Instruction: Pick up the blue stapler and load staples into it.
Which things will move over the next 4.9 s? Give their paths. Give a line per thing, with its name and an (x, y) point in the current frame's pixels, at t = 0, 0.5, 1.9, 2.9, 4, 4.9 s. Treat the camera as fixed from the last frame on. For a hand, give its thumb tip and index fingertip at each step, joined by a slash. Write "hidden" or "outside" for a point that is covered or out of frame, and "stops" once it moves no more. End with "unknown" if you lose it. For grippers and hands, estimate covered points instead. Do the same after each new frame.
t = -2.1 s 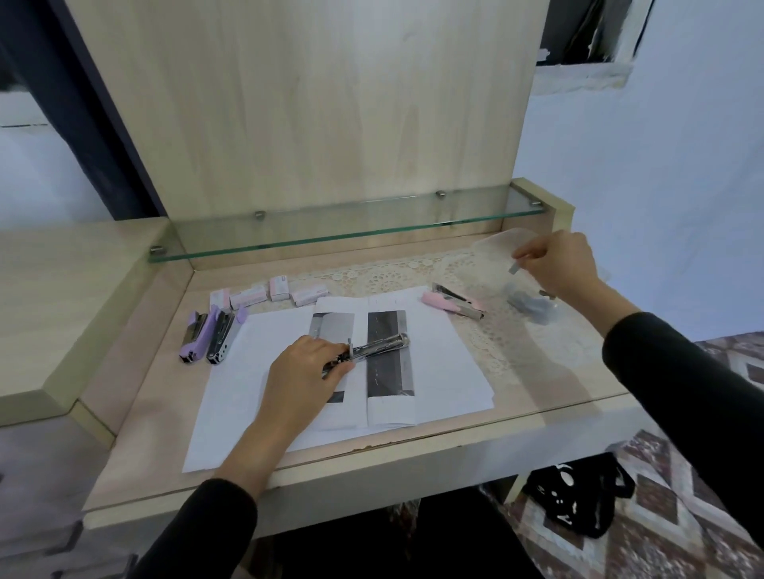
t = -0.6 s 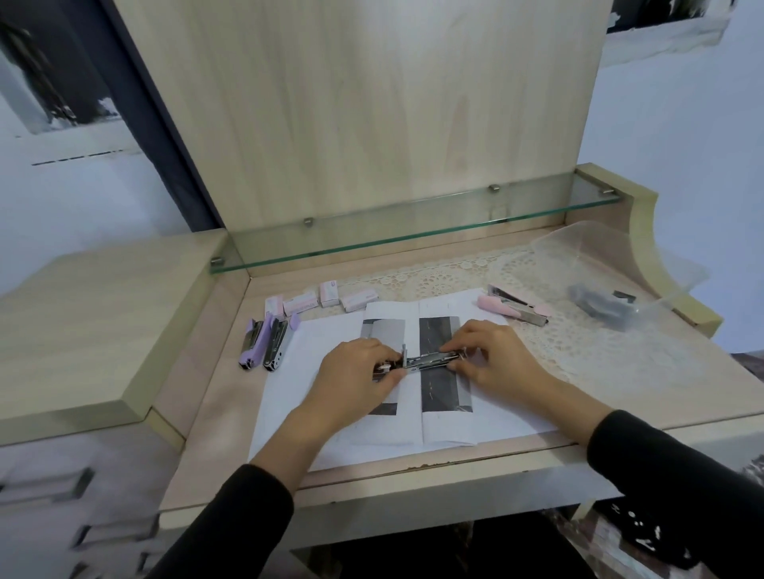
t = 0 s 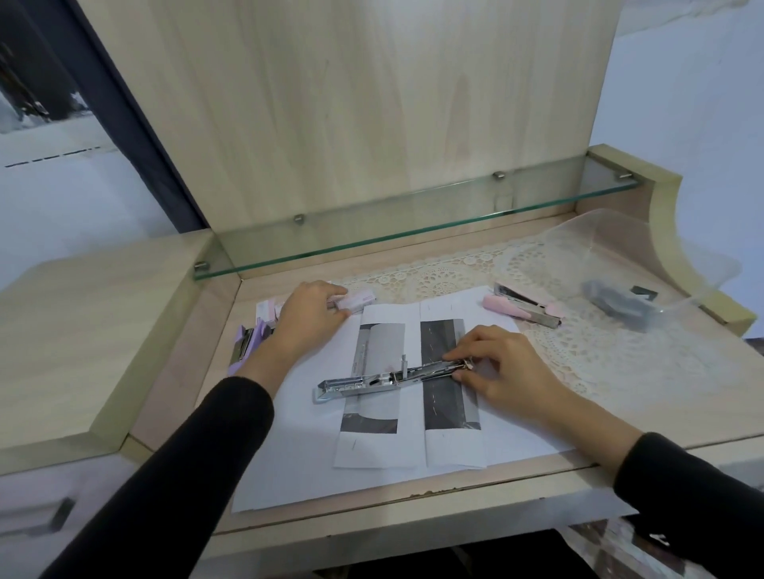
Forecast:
small pink staple box: (357, 298) (381, 297) (403, 342) (395, 340) stops
strip of staples: hidden hidden hidden hidden (433, 334) (431, 351)
left hand: (345, 304)/(342, 286) (382, 305)/(375, 281) (394, 353)/(400, 320) (390, 350)/(389, 319) (391, 354)/(383, 321) (397, 376)/(389, 351)
right hand: (452, 371)/(441, 355) (449, 369)/(439, 356) (426, 347)/(422, 323) (427, 340)/(426, 335) (448, 335)/(443, 328) (432, 351)/(430, 345)

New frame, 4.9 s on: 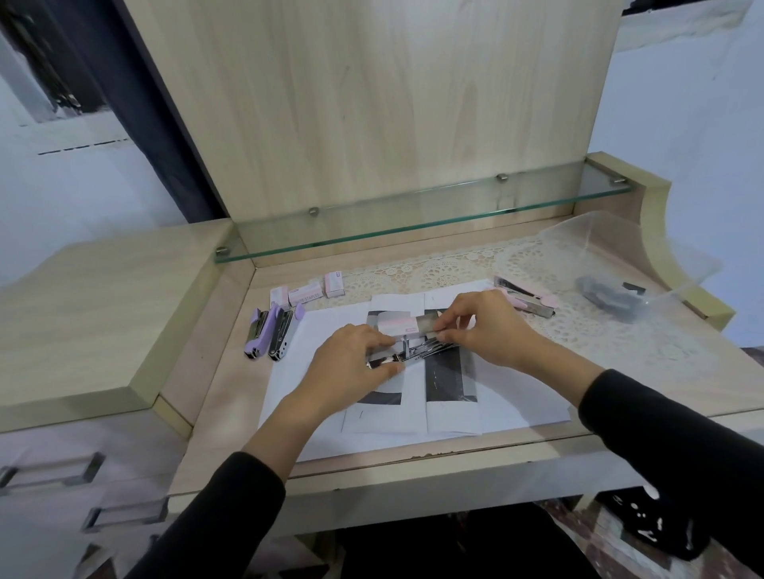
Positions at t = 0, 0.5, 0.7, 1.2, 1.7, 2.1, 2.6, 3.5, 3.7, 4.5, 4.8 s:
small pink staple box: (398, 325) (398, 325) (398, 325) (398, 325) (398, 325) (398, 325) (397, 326) (390, 314) (367, 293) stops
strip of staples: (434, 333) (424, 349) (423, 350) (422, 352) (422, 352) (421, 351) hidden hidden hidden hidden hidden
left hand: (402, 356)/(395, 334) (399, 357)/(401, 340) (396, 366)/(398, 350) (397, 372)/(397, 356) (395, 372)/(397, 355) (400, 358)/(399, 338) (378, 331)/(372, 310) (382, 324)/(377, 300) (356, 301)/(351, 279) (388, 311)/(390, 307) (417, 363)/(403, 341)
right hand: (435, 333)/(433, 328) (426, 347)/(424, 342) (427, 350)/(425, 344) (425, 355)/(422, 346) (422, 352)/(417, 337) (429, 342)/(425, 339) (436, 313)/(434, 309) (426, 311)/(418, 307) (429, 315)/(423, 307) (438, 347)/(437, 333) (450, 358)/(439, 348)

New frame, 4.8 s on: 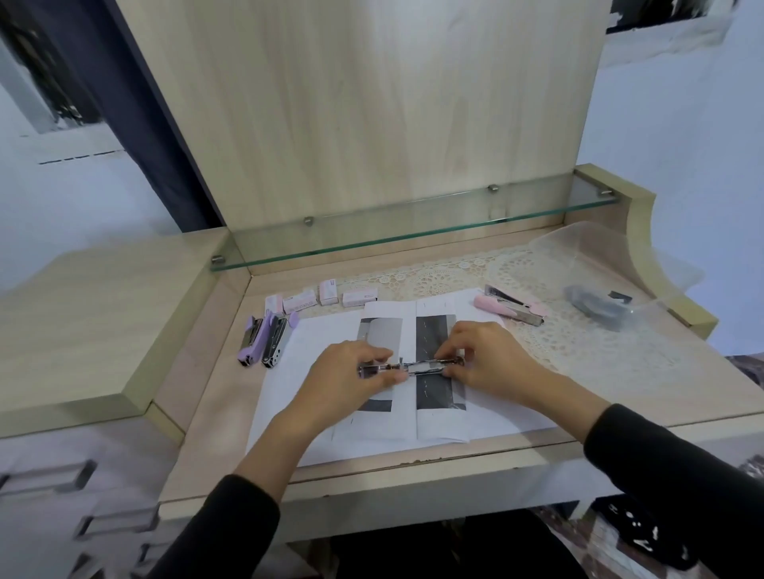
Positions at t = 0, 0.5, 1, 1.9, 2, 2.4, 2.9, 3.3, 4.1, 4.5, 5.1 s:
light blue stapler: (400, 368) (397, 369) (396, 371) (397, 370) (396, 371) (396, 371) (397, 374) (397, 371) (386, 370) (387, 370) (422, 353)
left hand: (407, 370)/(395, 348) (393, 381)/(390, 366) (391, 383)/(389, 366) (390, 383)/(388, 369) (391, 382)/(389, 369) (388, 382)/(389, 368) (388, 382)/(391, 358) (375, 379)/(414, 351) (340, 380)/(339, 356) (350, 370)/(349, 355) (420, 356)/(423, 333)
right hand: (440, 365)/(430, 356) (454, 371)/(420, 370) (460, 370)/(424, 367) (465, 377)/(430, 367) (465, 377)/(430, 368) (451, 381)/(440, 354) (444, 369)/(439, 359) (441, 367)/(438, 357) (442, 366)/(439, 359) (445, 364)/(440, 357) (449, 358)/(445, 347)

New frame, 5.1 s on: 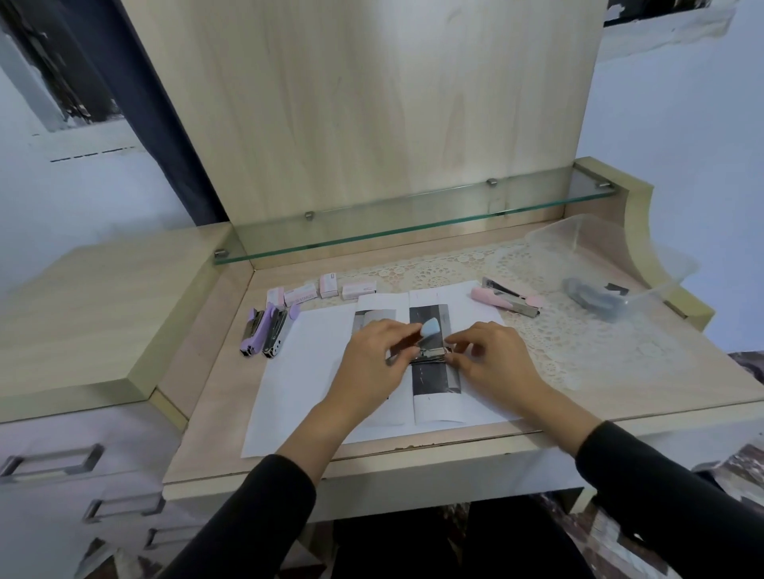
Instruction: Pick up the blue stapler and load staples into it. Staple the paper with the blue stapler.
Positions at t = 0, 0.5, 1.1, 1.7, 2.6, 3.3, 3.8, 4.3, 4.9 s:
light blue stapler: (418, 344) (426, 352) (427, 352) (405, 350) (422, 316) (497, 311) (514, 310) (494, 308) (467, 300)
left hand: (416, 346)/(419, 324) (417, 358)/(426, 344) (418, 355)/(427, 334) (404, 359)/(397, 318) (422, 344)/(416, 320) (419, 315)/(418, 307) (437, 329)/(429, 285) (439, 327)/(428, 284) (432, 310)/(421, 261)
right hand: (445, 348)/(441, 338) (437, 345)/(428, 332) (442, 349)/(428, 328) (452, 338)/(453, 322) (420, 336)/(430, 309) (486, 298)/(478, 285) (498, 288)/(491, 307) (473, 298)/(468, 291) (447, 297)/(445, 291)

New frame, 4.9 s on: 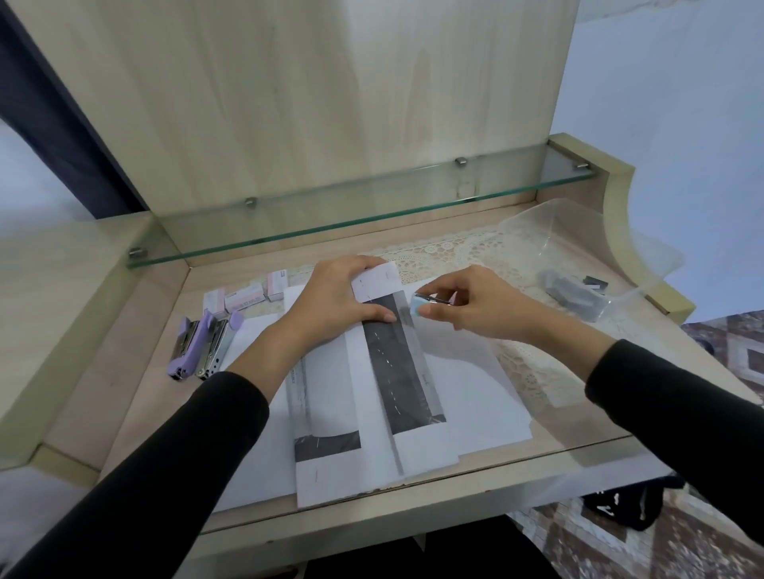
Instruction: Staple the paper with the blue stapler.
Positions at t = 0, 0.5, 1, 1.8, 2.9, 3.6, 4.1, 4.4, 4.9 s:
light blue stapler: (437, 304) (381, 310) hidden (352, 324) (420, 289) (462, 329) (456, 329) (450, 331) (472, 416)
folded printed paper: (359, 380) (351, 360) (353, 364) (357, 370) (355, 372) (356, 385) stops
left hand: (398, 316)/(383, 258) (407, 302)/(398, 234) (406, 294)/(393, 234) (402, 304)/(397, 238) (385, 310)/(379, 230) (374, 326)/(366, 294) (376, 368)/(364, 324) (379, 360)/(363, 323) (206, 337)/(206, 349)
right hand: (414, 303)/(412, 293) (403, 288)/(408, 295) (390, 297)/(401, 295) (390, 303)/(436, 297) (433, 265)/(445, 295) (465, 321)/(454, 305) (458, 306)/(457, 283) (459, 307)/(462, 284) (388, 365)/(383, 339)

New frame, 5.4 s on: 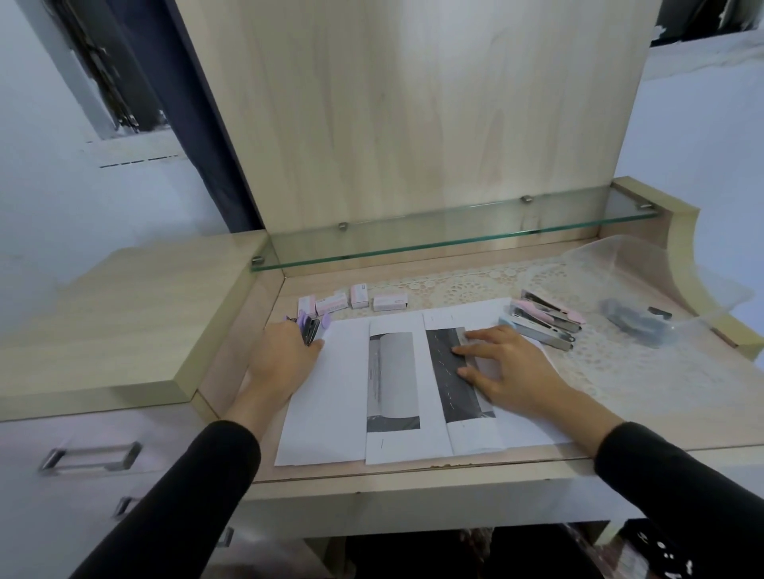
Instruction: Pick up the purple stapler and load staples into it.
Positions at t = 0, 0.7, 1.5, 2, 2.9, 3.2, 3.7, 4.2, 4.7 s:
purple stapler: (314, 330) (353, 323) (421, 343) (424, 352) (437, 346) (429, 344) (440, 347) (439, 358) (430, 370)
left hand: (316, 336)/(300, 350) (351, 336)/(350, 335) (420, 363)/(405, 345) (431, 370)/(413, 343) (419, 354)/(438, 348) (441, 366)/(421, 325) (442, 346)/(439, 335) (424, 346)/(425, 339) (388, 372)/(385, 353)
right hand: (458, 365)/(451, 345) (457, 366)/(449, 336) (452, 347)/(449, 328) (442, 344)/(446, 343) (452, 336)/(438, 310) (439, 348)/(445, 344) (445, 342)/(442, 337) (456, 341)/(459, 346) (500, 378)/(489, 371)

